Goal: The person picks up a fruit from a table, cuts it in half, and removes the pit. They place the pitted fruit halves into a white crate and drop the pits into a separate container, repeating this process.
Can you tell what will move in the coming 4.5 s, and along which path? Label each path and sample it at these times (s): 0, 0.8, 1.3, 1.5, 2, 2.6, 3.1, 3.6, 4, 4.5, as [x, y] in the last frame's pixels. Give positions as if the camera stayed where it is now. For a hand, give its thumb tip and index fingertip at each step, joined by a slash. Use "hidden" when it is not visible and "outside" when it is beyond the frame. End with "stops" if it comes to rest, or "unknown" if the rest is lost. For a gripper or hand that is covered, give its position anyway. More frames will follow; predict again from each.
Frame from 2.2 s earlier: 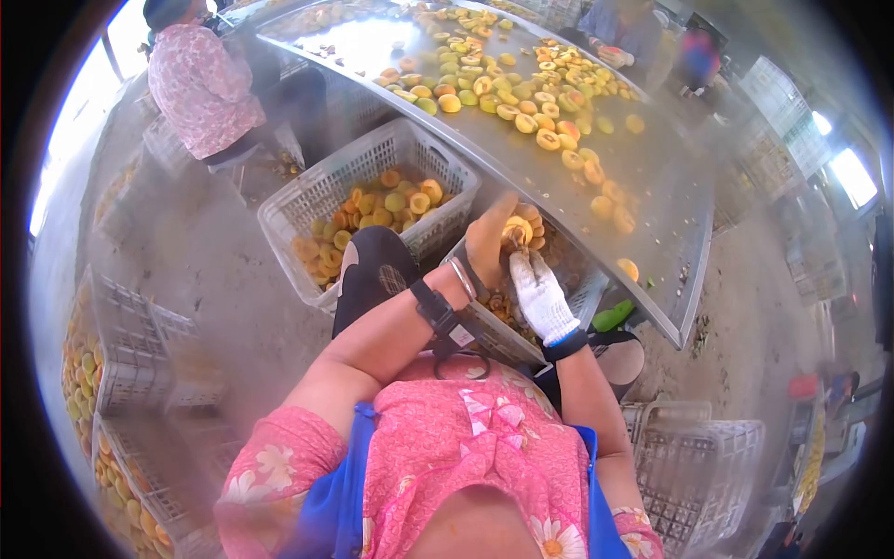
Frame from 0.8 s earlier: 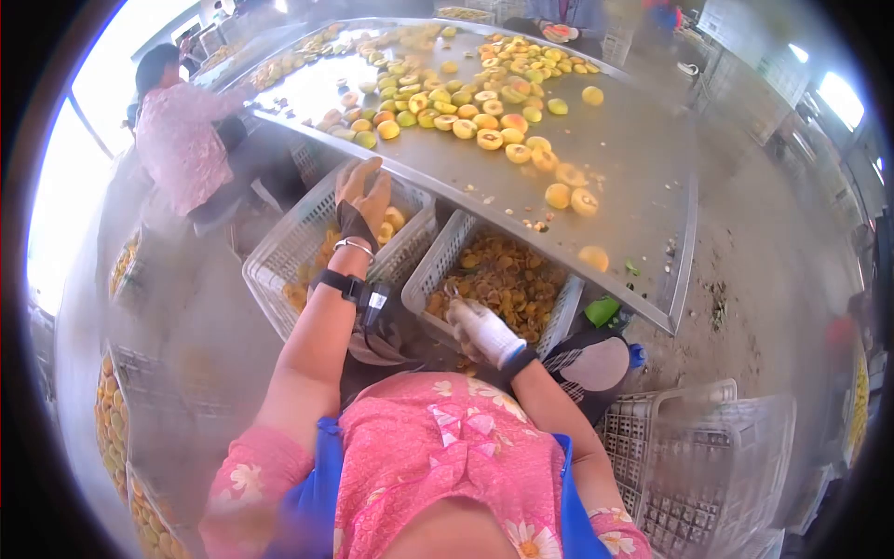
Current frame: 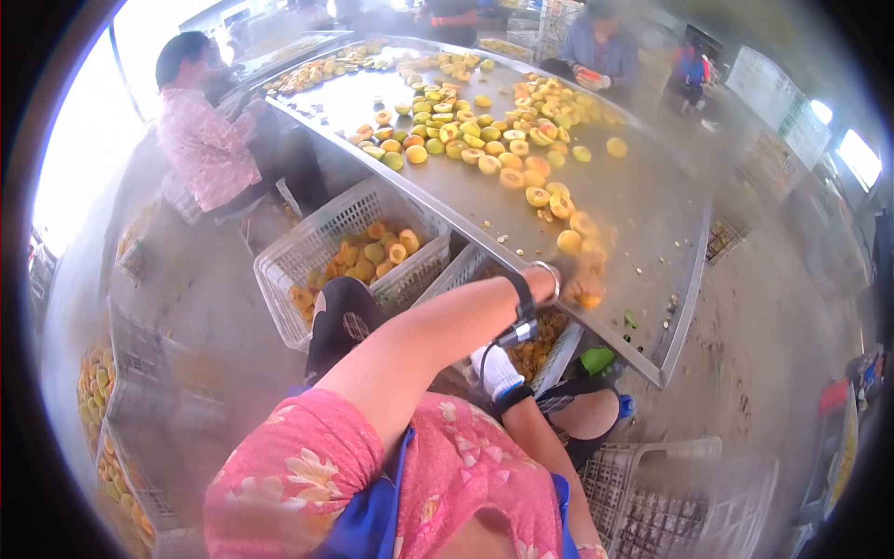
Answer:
small metal pitting knife: hidden [475, 286] [465, 287] [463, 290] [445, 285] [449, 284] [461, 286] [457, 285] [453, 295] [454, 317]
yellow-orange peach half: [588, 295] [459, 267] [452, 272] [450, 275] [442, 274] [446, 274] [455, 274] [453, 275] [449, 283] [470, 307]
left hand: [595, 297]/[602, 275] [452, 278]/[457, 246] [434, 263]/[454, 251] [441, 272]/[455, 257] [429, 253]/[448, 253] [434, 256]/[451, 254] [441, 249]/[461, 251] [435, 246]/[459, 255] [438, 237]/[461, 265] [483, 283]/[473, 312]
right hand: [467, 338]/[459, 344] [466, 296]/[466, 303] [455, 301]/[463, 304] [458, 300]/[465, 298] [437, 298]/[448, 292] [442, 296]/[444, 288] [455, 298]/[463, 297] [450, 300]/[458, 295] [448, 310]/[449, 307] [449, 324]/[441, 329]

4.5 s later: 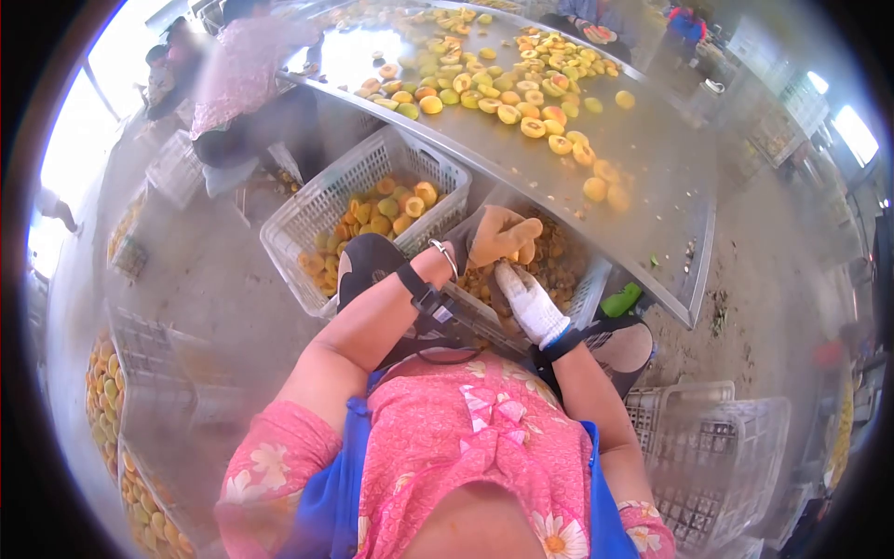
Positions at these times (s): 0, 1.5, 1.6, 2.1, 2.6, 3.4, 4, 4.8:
green peach half: hidden hidden hidden [405, 110] [427, 118] [521, 177] stops
yellow peach half: hidden hidden hidden [428, 101] [441, 106] [547, 176] stops
left hand: [538, 225]/[524, 256] [415, 92]/[397, 83] [412, 86]/[394, 79] unknown
right hand: [500, 270]/[487, 276] [617, 252]/[619, 235] [634, 242]/[653, 225] unknown

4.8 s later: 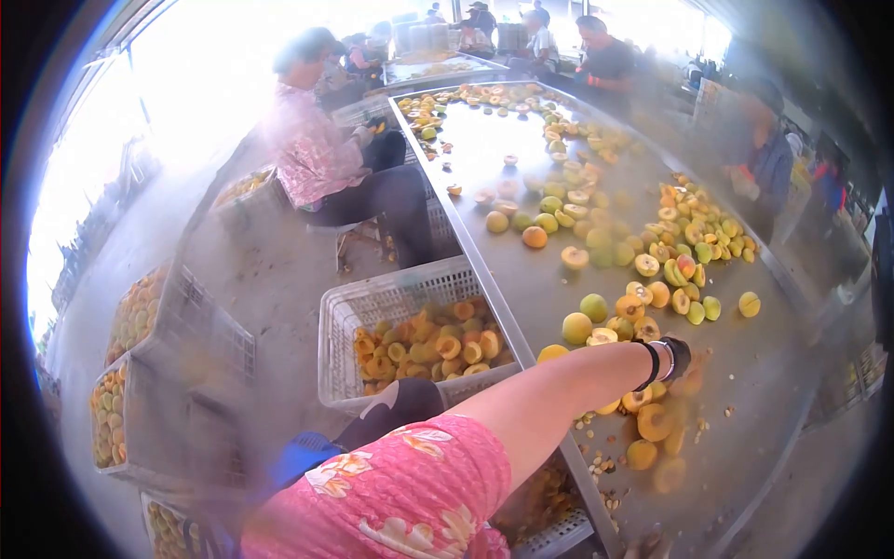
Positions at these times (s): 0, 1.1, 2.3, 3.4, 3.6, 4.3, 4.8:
small metal pitting knife: hidden hidden [457, 471] [505, 479] [495, 481] [494, 482] [477, 497]
yellow-orange peach half: hidden [470, 373] [476, 444] [521, 468] [520, 471] [500, 471] [479, 492]
left hand: [675, 393]/[694, 367] [447, 350]/[483, 359] [476, 453]/[488, 420] [520, 427]/[544, 437] [524, 429]/[542, 455] [503, 424]/[526, 451] [496, 450]/[503, 492]
right hand: [640, 542]/[654, 534] outside/[654, 553] [442, 485]/[473, 477] [499, 507]/[507, 491] [484, 507]/[486, 497] [479, 496]/[487, 480] [471, 504]/[458, 506]

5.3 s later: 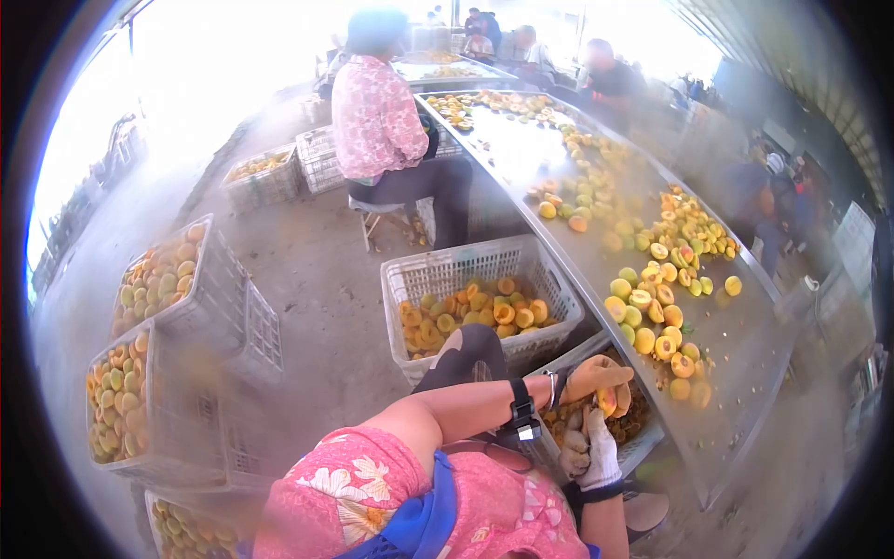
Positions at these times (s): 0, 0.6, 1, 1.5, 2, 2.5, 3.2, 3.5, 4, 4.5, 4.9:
small metal pitting knife: [592, 407] [623, 399] [609, 403] [600, 401] [610, 379] [608, 371] [606, 382] [602, 387] [603, 385] [592, 391] [606, 376]
yellow-orange peach half: [606, 400] [592, 355] hidden hidden hidden hidden hidden hidden hidden hidden hidden
yellow-green peach half: [615, 309] [615, 309] [615, 309] [622, 311] [612, 332] [605, 360] [612, 369] [611, 370] [612, 369] [601, 375] [606, 368]
left hand: [633, 374]/[619, 406] [588, 322]/[606, 338] [585, 286]/[576, 264] [622, 320]/[612, 305] [609, 309]/[621, 317] [607, 335]/[621, 341] [615, 338]/[624, 357] [616, 330]/[629, 357] [615, 339]/[624, 358] [608, 342]/[617, 366] [609, 346]/[624, 347]
right hand: [598, 408]/[578, 424] [629, 409]/[612, 406] [610, 405]/[595, 411] [599, 405]/[586, 414] [603, 393]/[599, 394] [601, 381]/[603, 379] [599, 392]/[592, 387] [593, 396]/[591, 386] [594, 394]/[580, 398] [584, 402]/[571, 405] [597, 390]/[599, 380]

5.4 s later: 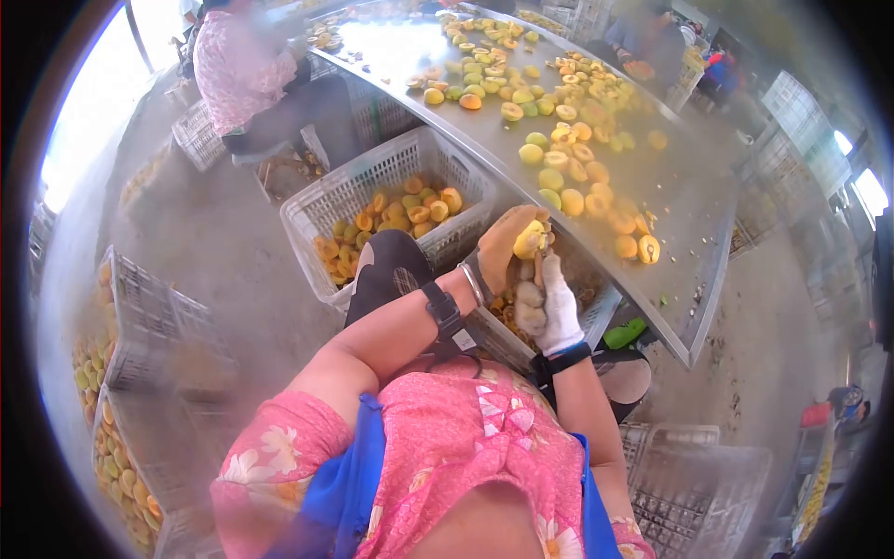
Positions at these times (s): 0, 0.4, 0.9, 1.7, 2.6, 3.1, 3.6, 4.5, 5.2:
small metal pitting knife: [542, 249] [555, 249] [536, 255] [538, 266] [565, 261] hidden hidden hidden hidden
yellow-green peach half: [529, 239] [541, 237] [528, 247] [531, 258] [352, 212] [279, 197] hidden hidden hidden
left hand: [529, 209]/[544, 217] [529, 218]/[555, 214] [527, 222]/[546, 221] [531, 235]/[549, 239] [529, 238]/[531, 245] [289, 198]/[283, 178] [344, 255]/[344, 245] [361, 296]/[361, 291] [360, 278]/[357, 270]
right hand: [553, 254]/[528, 270] [571, 256]/[545, 270] [538, 267]/[523, 270] [540, 274]/[526, 283] [563, 271]/[540, 283] [600, 249]/[585, 259] [629, 215]/[628, 220] [622, 233]/[636, 230] [622, 216]/[618, 223]

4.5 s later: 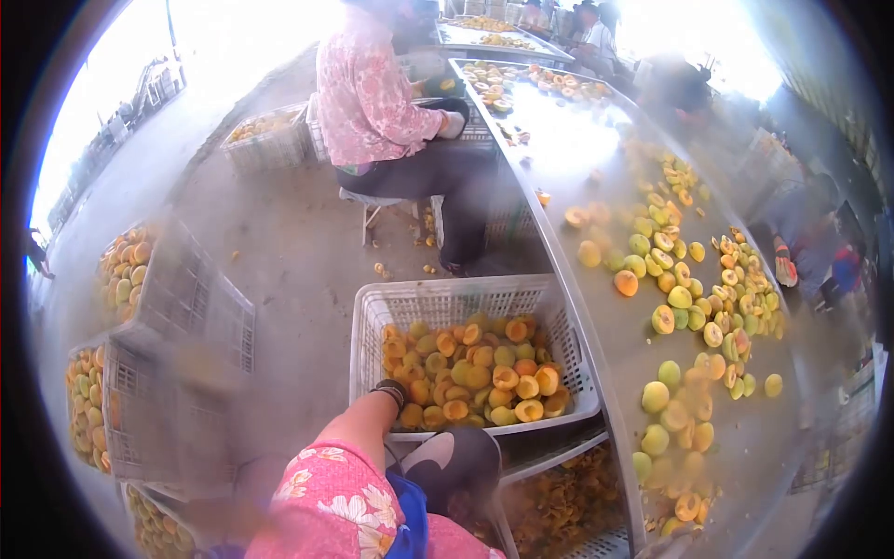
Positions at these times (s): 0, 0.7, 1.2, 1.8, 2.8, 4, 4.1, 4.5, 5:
small metal pitting knife: hidden hidden [697, 531] hidden [576, 556] [558, 541] [558, 551] outside outside
yellow-green peach half: [655, 397] [655, 397] [659, 396] [657, 443] [590, 539] [569, 531] [575, 531] [576, 541] [567, 550]
left hand: [405, 403]/[409, 396] [411, 404]/[414, 389] [662, 418]/[683, 399] [659, 483]/[676, 457] [589, 534]/[595, 553] [596, 516]/[588, 553] [602, 525]/[590, 550] [610, 545]/outside [607, 557]/outside
right hand: [676, 538]/[691, 530] [687, 534]/[679, 532] [685, 534]/[678, 530] [663, 545]/[654, 537] outside/[573, 553] outside/[546, 543] outside/[545, 547] outside outside

